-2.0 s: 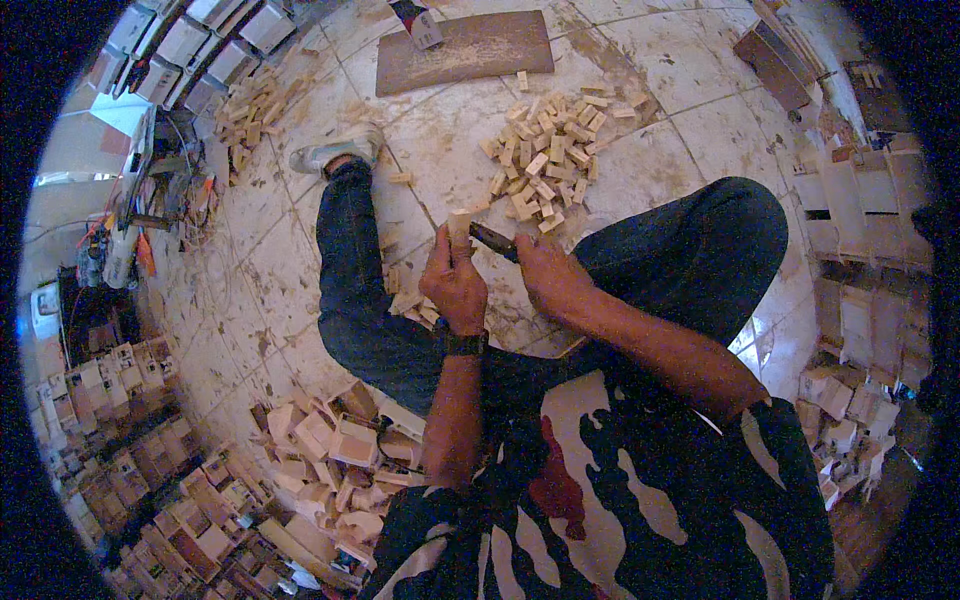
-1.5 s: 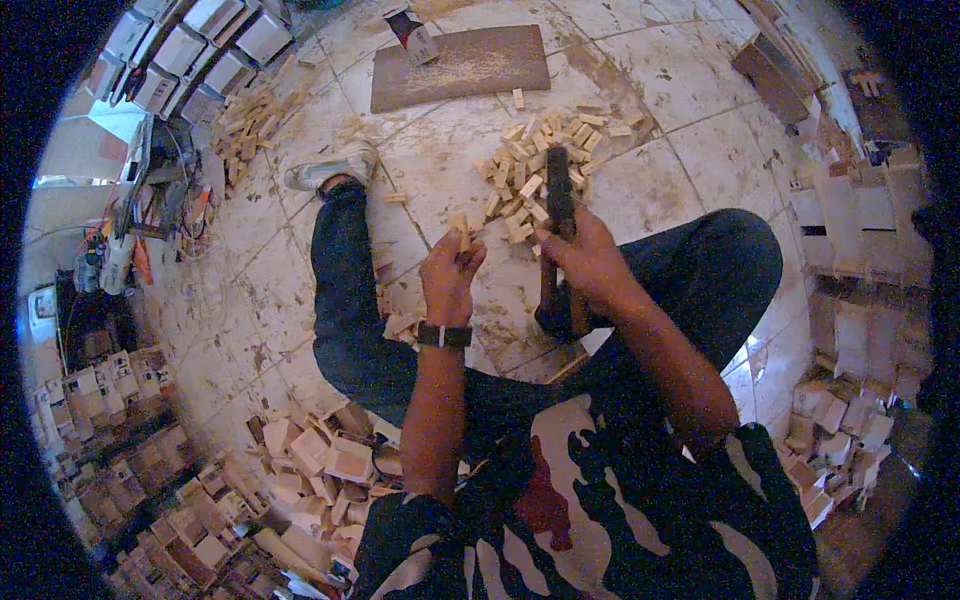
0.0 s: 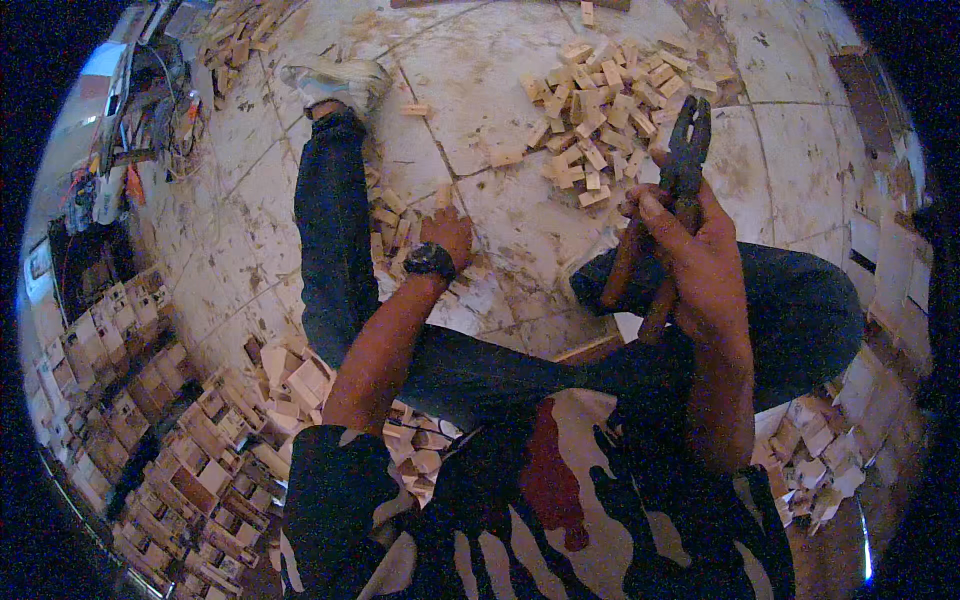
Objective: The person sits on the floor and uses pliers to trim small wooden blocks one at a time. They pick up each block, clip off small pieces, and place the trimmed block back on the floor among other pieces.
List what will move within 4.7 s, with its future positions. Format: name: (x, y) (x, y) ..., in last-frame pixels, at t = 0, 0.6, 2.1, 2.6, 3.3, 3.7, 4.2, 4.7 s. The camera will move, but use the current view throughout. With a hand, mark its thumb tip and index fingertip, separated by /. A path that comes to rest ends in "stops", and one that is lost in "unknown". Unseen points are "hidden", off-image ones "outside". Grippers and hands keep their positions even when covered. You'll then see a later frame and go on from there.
pliers with brown handles: (670, 210) (662, 211) (576, 239) (561, 240) (553, 238) (560, 218) (557, 249) (551, 265)
small wooden block: hidden (446, 226) (480, 180) (484, 193) (481, 218) (484, 209) (470, 218) (479, 224)
left hand: (464, 243)/(456, 229) (448, 216)/(447, 213) (497, 191)/(466, 181) (502, 201)/(475, 200) (479, 201)/(493, 193) (482, 201)/(473, 193) (450, 209)/(454, 179) (461, 214)/(469, 183)
right hand: (643, 201)/(650, 170) (636, 201)/(643, 174) (562, 263)/(567, 218) (559, 276)/(553, 228) (557, 271)/(559, 236) (570, 228)/(569, 207) (543, 280)/(544, 248) (535, 296)/(535, 264)

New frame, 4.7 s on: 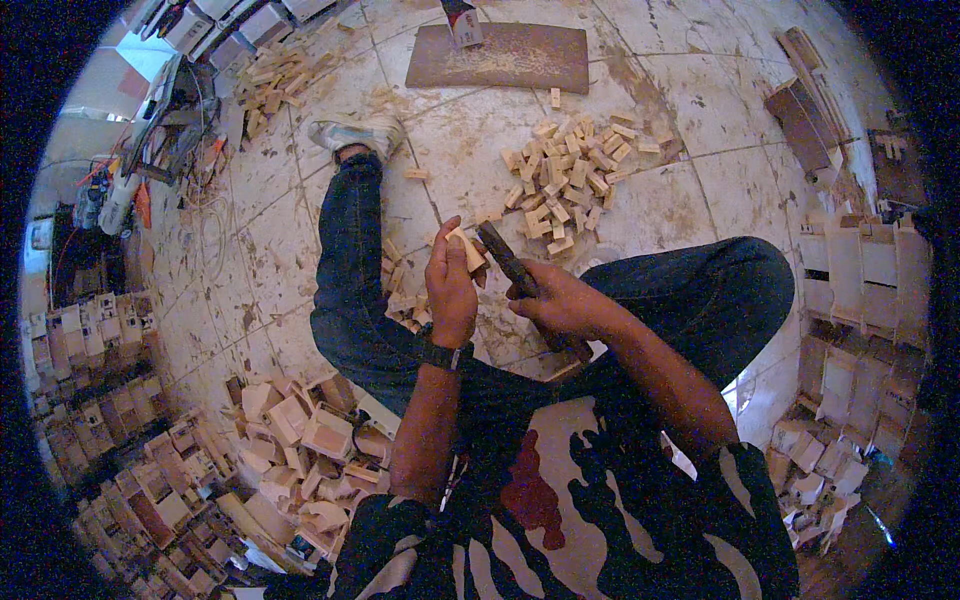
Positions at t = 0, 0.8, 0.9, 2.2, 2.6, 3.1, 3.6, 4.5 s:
pliers with brown handles: (525, 285) (529, 290) (529, 290) (529, 266) (551, 244) (599, 220) (624, 210) (547, 266)
small wooden block: (468, 250) (470, 256) (471, 256) (481, 247) (474, 244) (485, 238) hidden hidden
left hand: (455, 239)/(461, 220) (461, 242)/(466, 225) (461, 241)/(466, 224) (471, 234)/(474, 228) (466, 234)/(467, 221) (493, 239)/(478, 218) (444, 294)/(456, 278) (470, 232)/(468, 226)
right hand: (512, 309)/(512, 287) (519, 315)/(513, 287) (520, 315)/(514, 287) (541, 286)/(538, 261) (538, 263)/(546, 241) (577, 216)/(582, 206) (602, 198)/(610, 179) (528, 278)/(537, 265)

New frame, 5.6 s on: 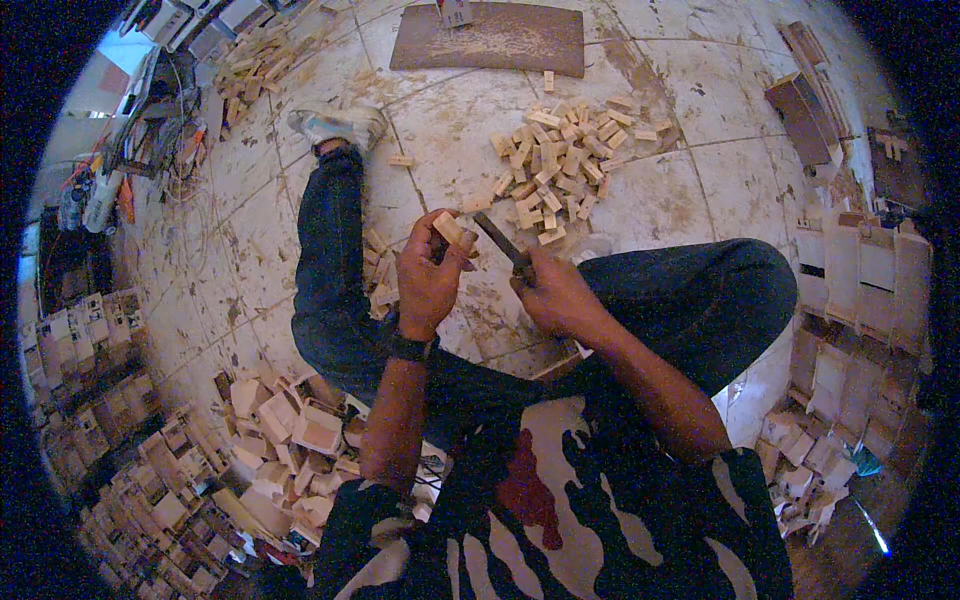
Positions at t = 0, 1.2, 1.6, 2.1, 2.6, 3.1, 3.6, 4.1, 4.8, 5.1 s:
pliers with brown handles: (522, 265) (519, 294) (519, 293) (514, 275) (528, 265) (522, 272) (518, 268) stops
small wooden block: (453, 231) (448, 247) (445, 247) (448, 244) (436, 247) (449, 226) stops
left hand: (468, 235)/(455, 219) (461, 256)/(447, 228) (455, 257)/(444, 226) (459, 252)/(453, 230) (438, 241)/(446, 238) (461, 227)/(463, 220) (473, 234)/(460, 218) (470, 235)/(451, 217) (469, 234)/(448, 215) (470, 239)/(455, 226)
right hand: (515, 286)/(527, 272) (506, 322)/(497, 294) (506, 323)/(499, 292) (517, 295)/(516, 276) (510, 279)/(518, 258) (507, 290)/(517, 266) (504, 293)/(517, 267) (506, 295)/(514, 266) (509, 293)/(514, 262) (522, 285)/(523, 262)

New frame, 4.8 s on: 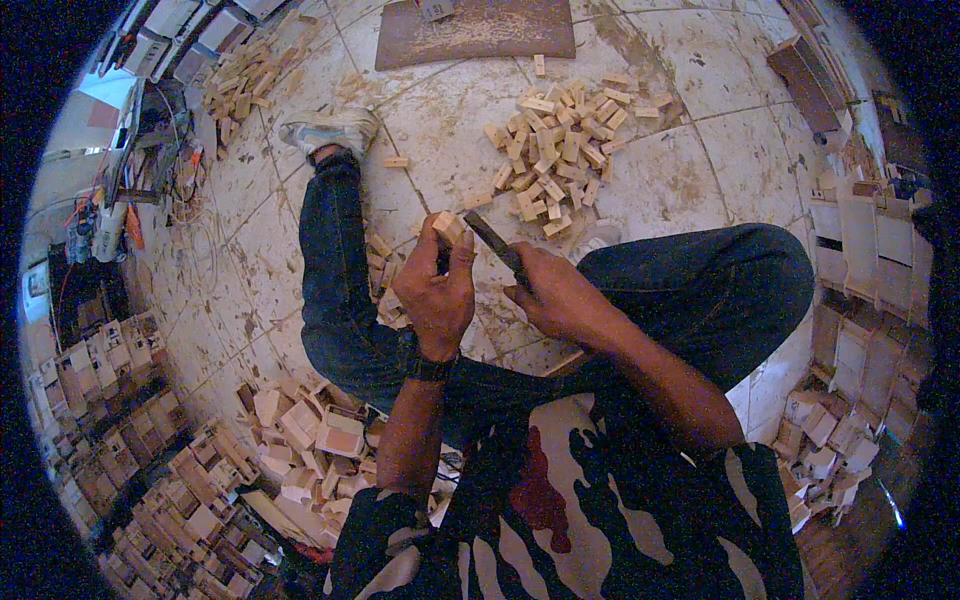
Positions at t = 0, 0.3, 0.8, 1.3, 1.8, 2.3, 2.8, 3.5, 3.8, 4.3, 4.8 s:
pliers with brown handles: (516, 265) (516, 260) (542, 233) (606, 202) (588, 204) (579, 207) (533, 262) (512, 287) (514, 290) (514, 292) (514, 259)
small wooden block: (449, 228) (448, 233) (441, 246) (432, 238) stops
small wooden block: hidden hidden hidden hidden hidden (437, 278) (447, 256) (428, 242) (434, 243) stops
left hand: (465, 237)/(443, 219) (467, 242)/(451, 230) (436, 240)/(447, 238) (474, 239)/(465, 229) (417, 299)/(407, 294) (442, 282)/(427, 281) (442, 250)/(449, 255) (406, 233)/(442, 228) (415, 238)/(449, 232) (424, 242)/(446, 230) (442, 239)/(440, 231)
right hand: (513, 292)/(516, 259) (527, 281)/(526, 258) (524, 254)/(538, 236) (576, 195)/(585, 176) (559, 202)/(568, 185) (551, 208)/(565, 200) (518, 282)/(528, 255) (503, 319)/(496, 294) (498, 317)/(496, 299) (500, 320)/(490, 295) (516, 265)/(516, 251)

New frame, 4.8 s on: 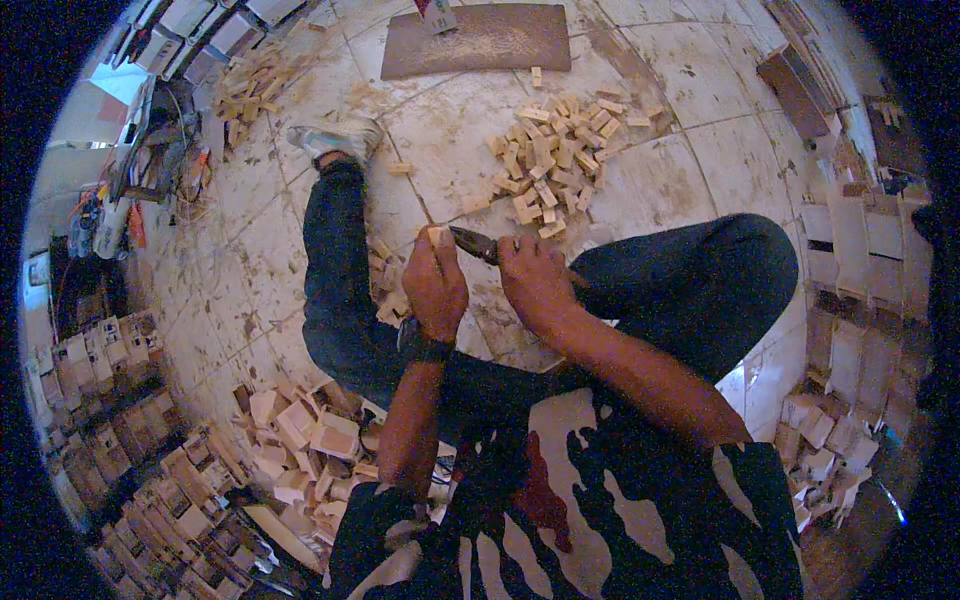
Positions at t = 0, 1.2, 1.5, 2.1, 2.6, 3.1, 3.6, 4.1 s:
pliers with brown handles: (510, 258) (504, 294) (500, 284) (510, 264) (569, 217) (583, 201) (530, 255) (516, 274)
small wooden block: (438, 238) (436, 242) (441, 239) (438, 251) (537, 185) hidden hidden hidden
left hand: (442, 234)/(441, 229) (434, 239)/(439, 230) (436, 237)/(443, 235) (422, 239)/(449, 244) (486, 199)/(500, 192) (432, 303)/(418, 297) (426, 230)/(432, 231) (409, 237)/(446, 222)
right hand: (512, 264)/(512, 250) (489, 319)/(486, 295) (498, 306)/(500, 284) (510, 286)/(506, 252) (550, 227)/(559, 201) (565, 205)/(573, 195) (517, 270)/(523, 242) (504, 299)/(509, 272)

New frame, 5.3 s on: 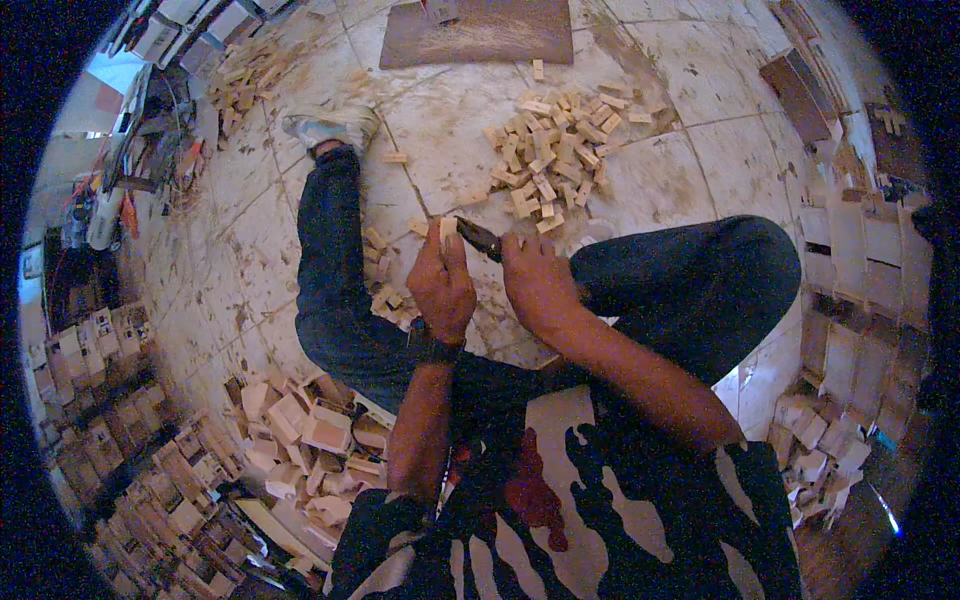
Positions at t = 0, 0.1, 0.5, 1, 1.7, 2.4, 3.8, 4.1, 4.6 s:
pliers with brown handles: (511, 253) (518, 251) (518, 253) (519, 255) (507, 291) (508, 276) (563, 204) (563, 201) (525, 254)
small wooden block: hidden hidden hidden hidden hidden hidden hidden (436, 268) (449, 215)
left hand: (455, 234)/(440, 222) (459, 232)/(452, 229) (430, 228)/(448, 231) (437, 232)/(453, 242) (423, 234)/(447, 227) (436, 229)/(456, 225) (433, 299)/(424, 285) (444, 289)/(443, 280) (461, 224)/(444, 205)
right hand: (511, 264)/(513, 250) (518, 257)/(517, 242) (517, 257)/(518, 241) (520, 261)/(519, 243) (492, 312)/(494, 288) (504, 300)/(507, 273) (541, 208)/(549, 200) (541, 209)/(552, 203) (512, 269)/(518, 244)

